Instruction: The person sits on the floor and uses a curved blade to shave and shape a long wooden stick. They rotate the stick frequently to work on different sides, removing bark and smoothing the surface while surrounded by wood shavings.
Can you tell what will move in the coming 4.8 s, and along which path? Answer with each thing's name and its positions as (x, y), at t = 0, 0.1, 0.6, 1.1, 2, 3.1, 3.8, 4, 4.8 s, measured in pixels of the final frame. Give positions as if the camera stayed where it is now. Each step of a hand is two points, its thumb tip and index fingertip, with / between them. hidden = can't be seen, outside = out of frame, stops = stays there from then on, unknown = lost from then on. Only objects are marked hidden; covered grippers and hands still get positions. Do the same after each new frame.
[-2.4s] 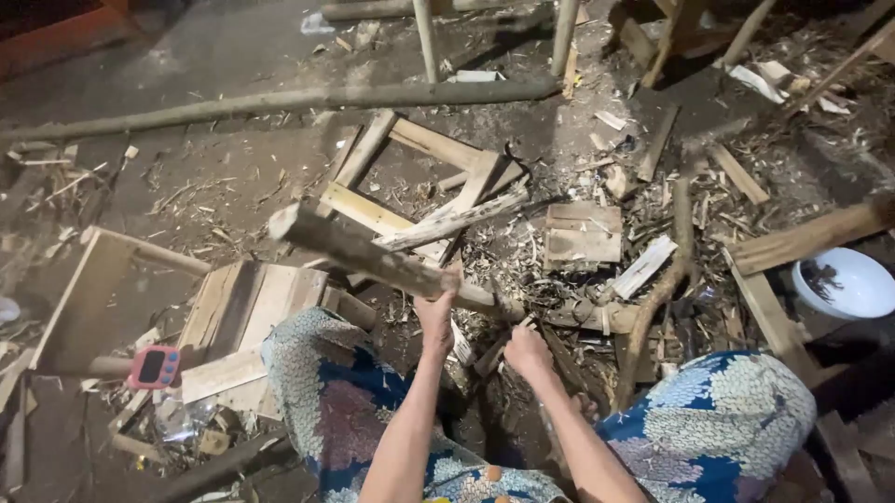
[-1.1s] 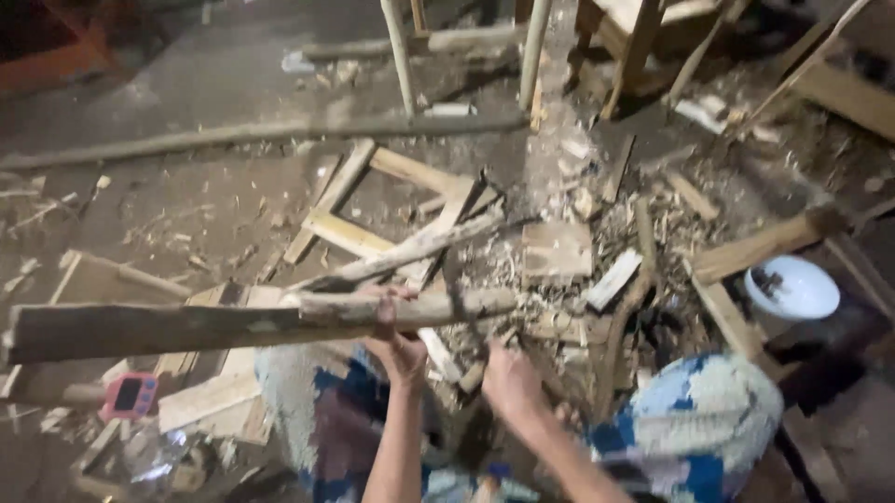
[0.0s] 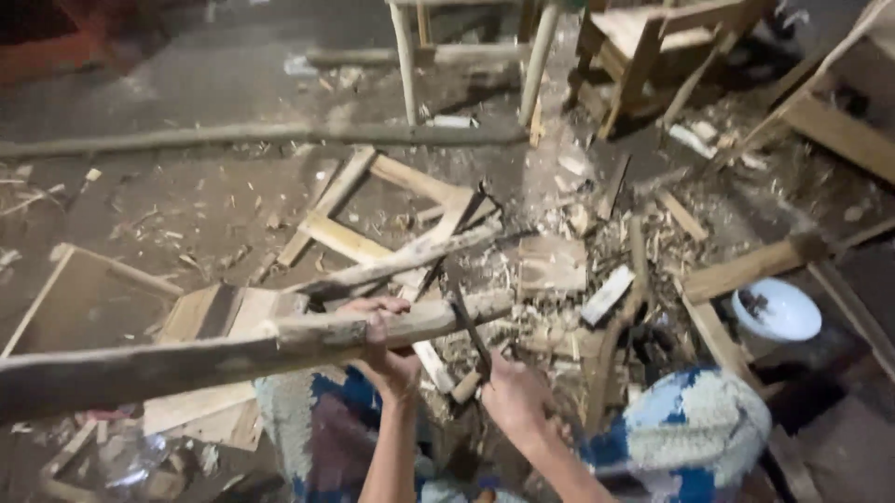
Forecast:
wooden stick with patchy bark: (294, 345) (291, 352) (289, 355) (282, 363) (276, 288) (374, 319) (402, 321) (396, 321) (395, 326)
long-handled curved blade: (487, 361) (491, 358) (481, 360) (514, 343) (554, 357) (513, 359) (413, 386) (410, 395) (434, 374)
left hand: (377, 321)/(369, 311) (386, 323)/(375, 310) (389, 320)/(381, 307) (363, 334)/(350, 316) (350, 296)/(308, 279) (276, 319)/(296, 275) (307, 337)/(348, 313) (320, 333)/(322, 301) (289, 336)/(331, 314)
right hand: (496, 388)/(494, 362) (491, 373)/(479, 355) (484, 375)/(477, 358) (508, 339)/(498, 346) (535, 354)/(530, 362) (493, 345)/(487, 358) (415, 400)/(414, 381) (415, 411)/(411, 406) (435, 378)/(432, 379)

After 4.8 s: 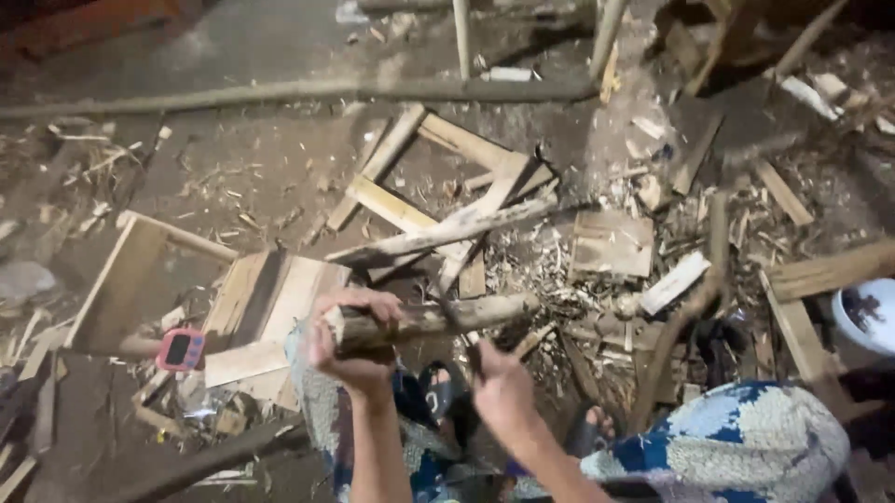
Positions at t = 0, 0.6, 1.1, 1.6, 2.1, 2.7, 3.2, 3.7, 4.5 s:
wooden stick with patchy bark: (431, 320) (420, 278) (413, 263) (415, 258) (415, 260) (418, 280) (406, 276) (428, 253) (438, 273)
long-handled curved blade: (473, 356) (511, 324) (505, 312) (515, 303) (525, 318) (527, 338) (533, 332) (577, 368) (719, 406)
left hand: (321, 326)/(364, 303) (312, 232)/(329, 247) (288, 214)/(321, 228) (303, 209)/(316, 223) (292, 202)/(329, 224) (291, 219)/(321, 243) (280, 218)/(306, 230) (431, 214)/(415, 214) (357, 248)/(346, 217)
right hand: (474, 360)/(471, 362) (493, 319)/(499, 324) (496, 327)/(495, 331) (513, 310)/(502, 318) (512, 321)/(509, 325) (514, 340)/(510, 342) (524, 323)/(523, 327) (565, 309)/(556, 307) (711, 309)/(693, 311)

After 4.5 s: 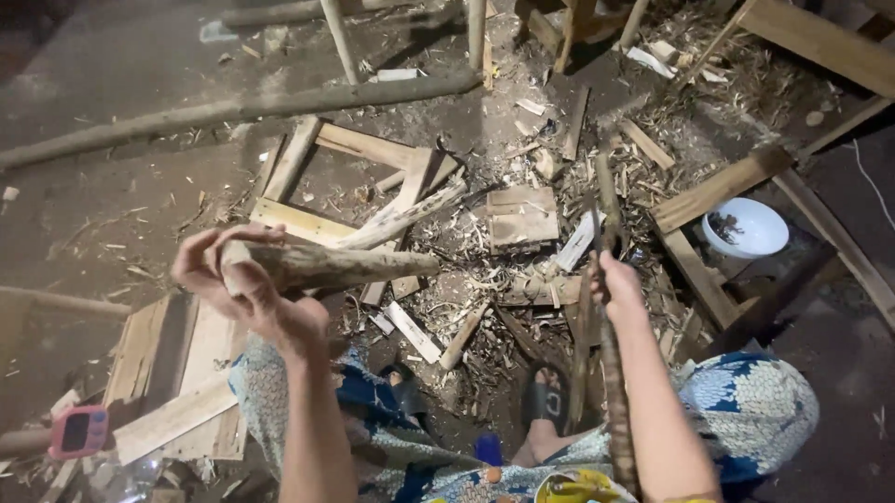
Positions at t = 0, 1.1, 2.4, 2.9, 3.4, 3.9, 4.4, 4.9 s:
wooden stick with patchy bark: (336, 267) (365, 202) (339, 245) (322, 318) (315, 353) (300, 345) (394, 254) (405, 254)
long-handled curved blade: (608, 321) (496, 336) (484, 348) stops
brown sandpaper piece: hidden hidden (580, 286) (516, 282) (364, 291) (414, 266) (545, 258) (459, 210)
left hand: (235, 257)/(219, 230) (293, 134)/(305, 130) (242, 221)/(260, 218) (215, 385)/(219, 355) (214, 450)/(227, 436) (197, 411)/(202, 403) (297, 284)/(323, 282) (302, 300)/(313, 295)
right hand: (606, 252)/(594, 257) (463, 334)/(472, 316) (577, 297)/(584, 297) (524, 285)/(523, 283) (372, 310)/(345, 296) (435, 278)/(413, 250) (540, 264)/(542, 272) (488, 236)/(458, 209)

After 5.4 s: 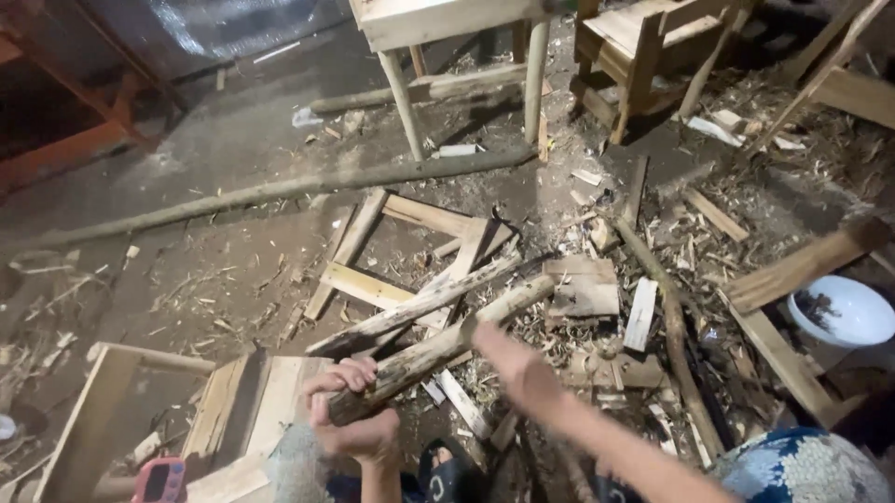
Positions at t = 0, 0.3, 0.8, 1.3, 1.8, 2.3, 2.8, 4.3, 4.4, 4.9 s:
brown sandpaper piece: (475, 331) (503, 302) (434, 353) (480, 316) (448, 344) (495, 324) (513, 300) (506, 314) (493, 326) (530, 288)
left hand: (325, 396)/(337, 388) (317, 400)/(333, 391) (314, 403)/(339, 403) (327, 414)/(349, 419) (328, 409)/(354, 422) (319, 406)/(341, 419) (310, 395)/(333, 408) (306, 381)/(325, 391) (299, 382)/(320, 393) (297, 379)/(320, 387)
right hand: (474, 346)/(462, 325) (496, 297)/(490, 288) (456, 364)/(440, 355) (484, 328)/(471, 314) (468, 352)/(440, 338) (494, 324)/(481, 317) (513, 305)/(511, 294) (510, 310)/(500, 300) (494, 339)/(485, 318) (525, 290)/(528, 283)

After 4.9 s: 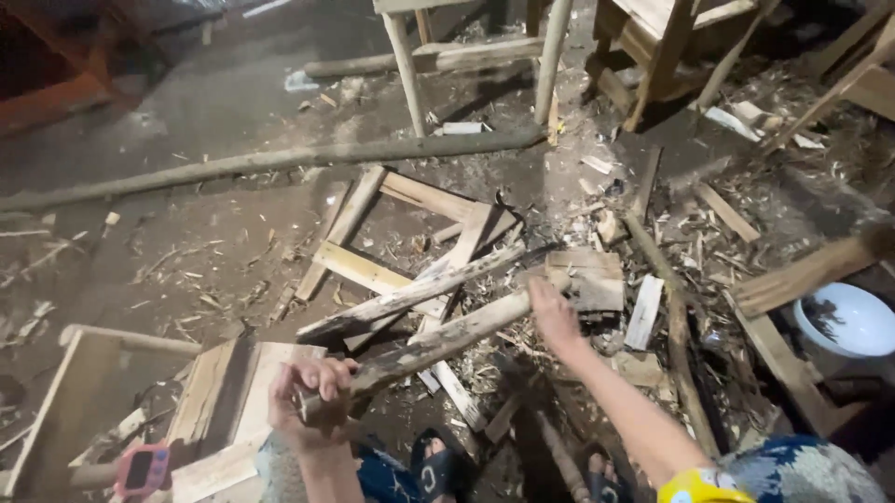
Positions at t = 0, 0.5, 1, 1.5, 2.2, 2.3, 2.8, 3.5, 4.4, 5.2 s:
wooden stick with patchy bark: (445, 341) (437, 337) (432, 328) (434, 331) (427, 331) (426, 332) (430, 333) (436, 335) (446, 339) (451, 352)
brown sandpaper piece: (534, 279) (489, 308) (501, 283) (516, 279) (519, 274) (483, 301) (523, 283) (554, 278) (527, 285) (550, 282)
left hand: (285, 369)/(309, 379) (273, 358)/(297, 369) (273, 350)/(288, 364) (273, 356)/(289, 366) (272, 354)/(287, 362) (273, 355)/(283, 363) (278, 355)/(289, 362) (280, 357)/(297, 366) (294, 374)/(322, 386) (304, 401)/(338, 419)
right hand: (530, 283)/(532, 275) (478, 319)/(475, 297) (498, 286)/(488, 274) (519, 287)/(504, 270) (514, 279)/(510, 286) (503, 317)/(482, 292) (517, 283)/(513, 294) (544, 275)/(537, 291) (529, 292)/(510, 272) (555, 296)/(542, 283)

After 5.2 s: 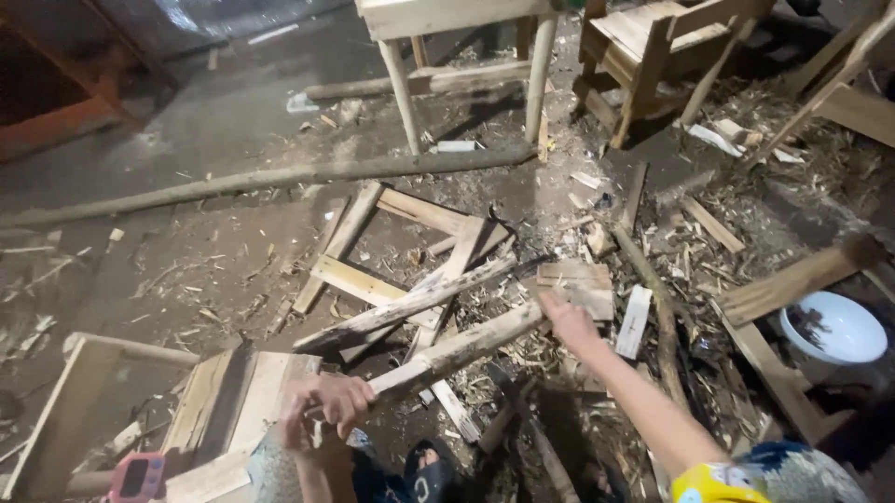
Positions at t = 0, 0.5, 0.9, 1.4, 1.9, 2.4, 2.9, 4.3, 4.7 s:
wooden stick with patchy bark: (445, 358) (446, 354) (446, 352) (421, 356) (441, 343) (450, 349) (452, 353) (421, 352) (427, 348)
brown sandpaper piece: (543, 293) (555, 290) (559, 290) (558, 279) (721, 376) (890, 475) hidden (437, 339) (362, 369)
left hand: (301, 404)/(333, 423) (297, 397)/(324, 420) (296, 390)/(324, 405) (288, 372)/(308, 383) (284, 363)/(309, 380) (299, 363)/(316, 379) (297, 364)/(324, 382) (303, 360)/(307, 365) (310, 361)/(310, 366)
right hand: (548, 307)/(536, 295) (560, 303)/(558, 291) (561, 303)/(556, 303) (567, 303)/(521, 285) unknown

